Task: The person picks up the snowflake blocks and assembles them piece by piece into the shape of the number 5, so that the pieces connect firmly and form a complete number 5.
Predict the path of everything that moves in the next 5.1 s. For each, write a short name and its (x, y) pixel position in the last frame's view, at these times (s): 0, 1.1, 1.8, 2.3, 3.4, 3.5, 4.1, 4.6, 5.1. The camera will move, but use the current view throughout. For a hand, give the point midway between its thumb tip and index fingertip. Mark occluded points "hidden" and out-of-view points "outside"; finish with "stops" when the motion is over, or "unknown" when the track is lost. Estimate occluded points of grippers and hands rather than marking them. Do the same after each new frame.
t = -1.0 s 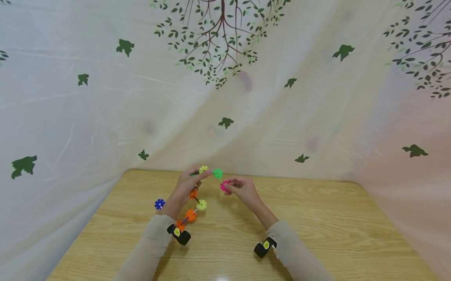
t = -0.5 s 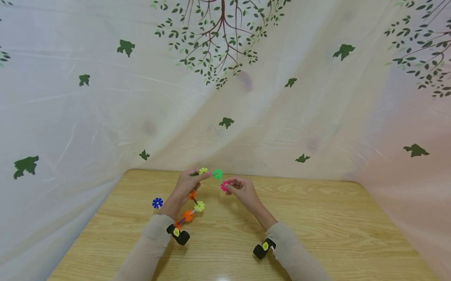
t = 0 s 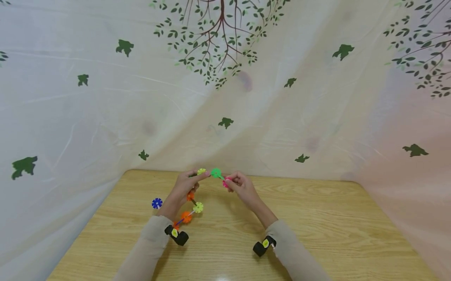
multicolored snowflake block number 5: (191, 196) (191, 195) (197, 199) (201, 204) (196, 213) stops
left hand: (205, 176) (206, 174) (208, 172) (210, 179) (219, 184) (218, 183) stops

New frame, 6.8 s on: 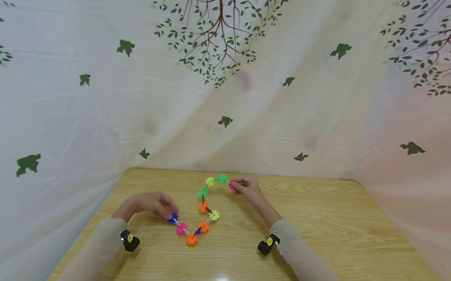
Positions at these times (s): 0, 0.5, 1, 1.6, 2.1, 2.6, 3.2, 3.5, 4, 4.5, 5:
multicolored snowflake block number 5: (204, 208) (204, 207) (206, 201) (210, 200) (213, 201) (214, 199) stops
left hand: (175, 215) (175, 216) (179, 204) (185, 194) (189, 189) (193, 187) (195, 186) (196, 185) (196, 183) (196, 182) (190, 189)
right hand: (233, 183) (234, 182) (238, 184) (245, 187) (248, 190) (250, 196) (249, 203) (249, 206) (249, 207) stops

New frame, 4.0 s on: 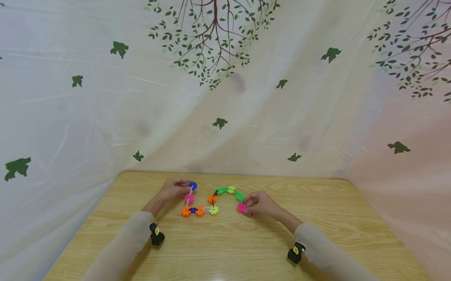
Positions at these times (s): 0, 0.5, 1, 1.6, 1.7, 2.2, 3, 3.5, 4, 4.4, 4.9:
multicolored snowflake block number 5: (212, 199) (212, 198) (212, 199) (211, 199) (211, 199) (210, 199) (211, 199) (215, 203) (219, 204) (222, 205) (225, 205)
left hand: (191, 185) (191, 184) (185, 191) (184, 201) (184, 200) (181, 204) (181, 204) (186, 198) (195, 193) (200, 189) (206, 186)
right hand: (244, 208) (244, 209) (243, 211) (242, 213) (242, 213) (242, 190) (235, 194) (240, 204) (243, 214) (243, 219) (243, 223)

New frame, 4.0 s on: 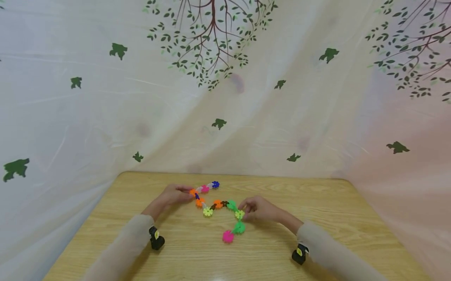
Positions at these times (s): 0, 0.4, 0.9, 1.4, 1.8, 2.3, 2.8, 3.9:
left hand: (194, 193) (200, 189) (205, 187) (208, 185) stops
right hand: (242, 214) (242, 220) (242, 224) stops

